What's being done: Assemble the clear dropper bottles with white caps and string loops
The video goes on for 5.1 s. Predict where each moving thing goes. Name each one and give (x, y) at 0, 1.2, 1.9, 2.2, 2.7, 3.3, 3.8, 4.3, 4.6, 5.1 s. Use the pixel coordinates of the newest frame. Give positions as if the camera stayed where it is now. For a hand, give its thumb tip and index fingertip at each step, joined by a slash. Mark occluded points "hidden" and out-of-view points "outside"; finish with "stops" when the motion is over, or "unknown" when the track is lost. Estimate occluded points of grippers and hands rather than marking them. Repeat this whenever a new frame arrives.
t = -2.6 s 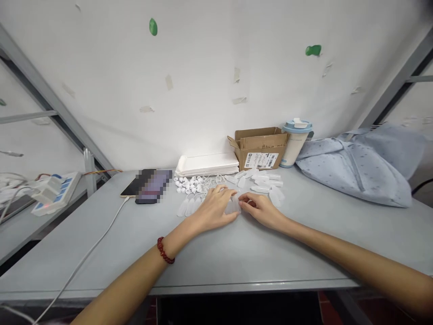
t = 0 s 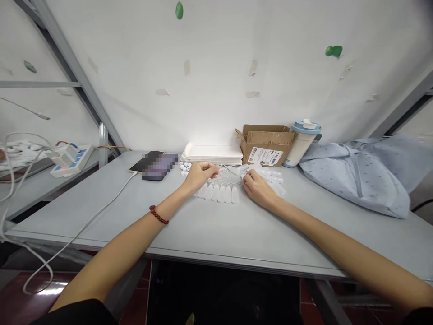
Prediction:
clear flat dropper bottle: (244, 178) (239, 181) (239, 183) (239, 184) (240, 191) (243, 185) (243, 194) stops
thin white string loop: (220, 171) (230, 180) (232, 181) (234, 183) (236, 186) (240, 181) hidden hidden hidden (239, 185)
left hand: (221, 167)/(218, 174) (230, 179)/(229, 178) (233, 181)/(233, 183) (235, 183)/(234, 187) (239, 188)/(233, 197) (241, 195)/(244, 185) (246, 200)/(251, 183) (242, 202)/(246, 182) (243, 205)/(246, 188) (227, 180)/(230, 175)
right hand: (245, 183)/(243, 184) (245, 188)/(241, 181) (245, 189)/(241, 184) (245, 190)/(241, 184) (238, 197)/(237, 189) (244, 185)/(241, 183) (245, 185)/(240, 184) (243, 186)/(241, 187) (243, 189)/(240, 191) (243, 190)/(242, 193)

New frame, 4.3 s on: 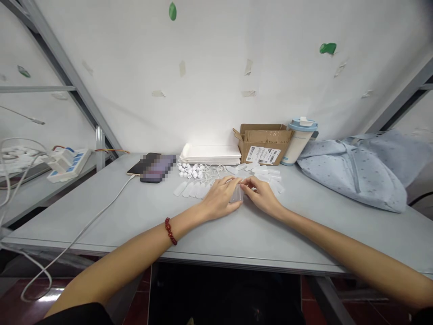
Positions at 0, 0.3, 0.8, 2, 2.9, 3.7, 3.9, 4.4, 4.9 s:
clear flat dropper bottle: hidden hidden hidden hidden (237, 172) (237, 178) (236, 178) (236, 179) (235, 184)
thin white string loop: hidden hidden hidden hidden (212, 168) (230, 175) (229, 174) (229, 176) (231, 178)
left hand: (241, 202)/(244, 182) (242, 204)/(245, 187) (226, 179)/(229, 174) (199, 167)/(208, 164) (211, 168)/(213, 167) (229, 176)/(228, 172) (228, 175)/(228, 173) (229, 176)/(229, 178) (232, 180)/(231, 181)
right hand: (242, 185)/(240, 186) (242, 188)/(239, 190) (242, 189)/(240, 192) (242, 183)/(241, 184) (242, 177)/(238, 171) (243, 182)/(238, 176) (243, 182)/(239, 177) (242, 183)/(239, 178) (238, 189)/(235, 180)

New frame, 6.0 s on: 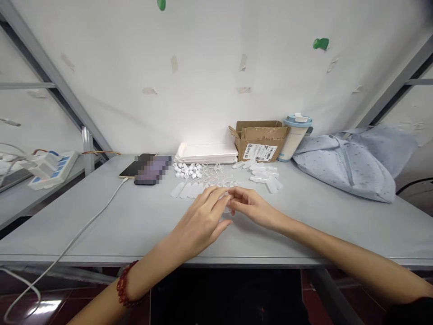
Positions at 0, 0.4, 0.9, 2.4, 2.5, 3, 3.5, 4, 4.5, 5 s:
clear flat dropper bottle: (226, 207) (205, 208) (168, 216) stops
clear flat dropper bottle: hidden hidden hidden hidden hidden (237, 163) (248, 169) (238, 187) (234, 188) (234, 189)
thin white string loop: (217, 191) (212, 197) (177, 202) (176, 202) (176, 202) (176, 202) (176, 202) hidden hidden hidden
thin white string loop: hidden hidden hidden hidden hidden (205, 165) (205, 162) (223, 176) (232, 180) (228, 179)
left hand: (229, 219)/(236, 197) (207, 219)/(213, 197) (161, 224)/(175, 205) (201, 169)/(205, 171) (201, 170)/(207, 172) (204, 168)/(205, 171) (204, 164)/(203, 159) (227, 180)/(225, 180) (234, 186)/(232, 185) (233, 184)/(234, 187)
right hand: (225, 203)/(223, 201) (223, 208)/(218, 204) (230, 193)/(227, 193) (243, 164)/(234, 162) (243, 164)/(234, 163) (244, 165)/(236, 165) (251, 173)/(251, 169) (240, 190)/(235, 186) (236, 194)/(229, 184) (235, 196)/(231, 187)

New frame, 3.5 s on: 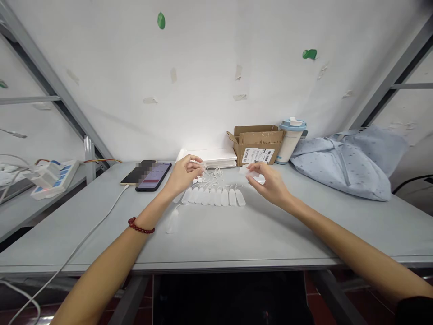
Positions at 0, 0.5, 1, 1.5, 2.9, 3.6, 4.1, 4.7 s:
clear flat dropper bottle: (246, 172) (237, 190) (234, 192) (234, 193) (234, 193) (234, 194) (234, 193) (236, 200)
thin white string loop: (204, 167) (223, 180) (231, 184) (228, 183) (226, 183) (228, 184) (228, 183) hidden
left hand: (204, 169)/(203, 164) (227, 184)/(224, 184) (233, 189)/(232, 189) (233, 188)/(233, 191) (234, 191)/(233, 187) (234, 190)/(232, 190) (230, 190)/(228, 183) (239, 207)/(240, 191)
right hand: (250, 176)/(250, 172) (239, 193)/(234, 189) (235, 197)/(229, 188) (235, 200)/(230, 191) (234, 201)/(232, 190) (233, 205)/(231, 190) (234, 198)/(230, 191) (234, 195)/(232, 191)

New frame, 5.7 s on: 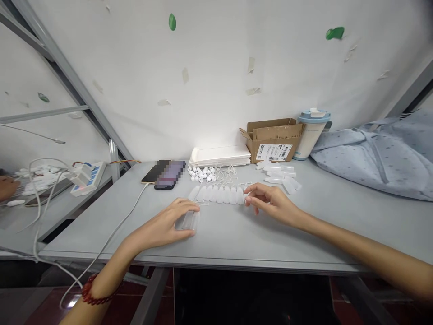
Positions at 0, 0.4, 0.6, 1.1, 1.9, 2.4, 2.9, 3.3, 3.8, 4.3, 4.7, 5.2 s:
clear flat dropper bottle: hidden hidden hidden hidden (269, 178) (265, 178) (258, 184) (254, 190) (253, 189) (253, 191) (252, 188) (251, 199)
thin white string loop: hidden hidden hidden hidden (215, 165) (237, 169) (251, 184) (249, 182) (249, 177) (246, 178) (246, 175) hidden
left hand: (193, 230)/(202, 212) (190, 228)/(200, 210) (190, 229)/(200, 209) (212, 177)/(217, 177) (208, 169)/(220, 168) (236, 176)/(235, 174) (252, 189)/(252, 182) (252, 188)/(252, 185) (251, 187)/(252, 186) (252, 189)/(255, 189) (244, 186)/(245, 175) (255, 206)/(256, 190)
right hand: (247, 198)/(246, 198) (248, 198)/(246, 198) (248, 199)/(246, 198) (262, 178)/(260, 181) (276, 183)/(267, 177) (266, 181)/(259, 175) (256, 196)/(249, 189) (256, 197)/(249, 189) (255, 197)/(248, 182) (256, 197)/(248, 186) (254, 196)/(252, 186) (250, 196)/(248, 190)

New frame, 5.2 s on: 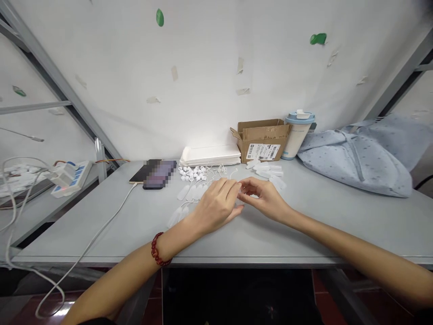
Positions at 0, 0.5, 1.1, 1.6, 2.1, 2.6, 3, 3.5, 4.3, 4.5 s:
clear flat dropper bottle: (239, 198) (193, 221) (190, 218) stops
clear flat dropper bottle: hidden hidden hidden hidden hidden hidden hidden (265, 181) (241, 184) (241, 185)
thin white string loop: hidden hidden hidden hidden hidden hidden (205, 157) (207, 158) (233, 178) (236, 179)
left hand: (242, 204)/(244, 189) (190, 232)/(199, 210) (186, 229)/(196, 211) (197, 210)/(201, 198) (215, 170)/(221, 171) unknown
right hand: (238, 195)/(236, 189) (239, 189)/(237, 188) (241, 186)/(239, 187) (248, 178)/(246, 179) (265, 176)/(264, 175) (271, 183)/(271, 180) (272, 185)/(272, 180) (269, 185)/(266, 181) (244, 190)/(240, 183) (243, 192)/(240, 184)

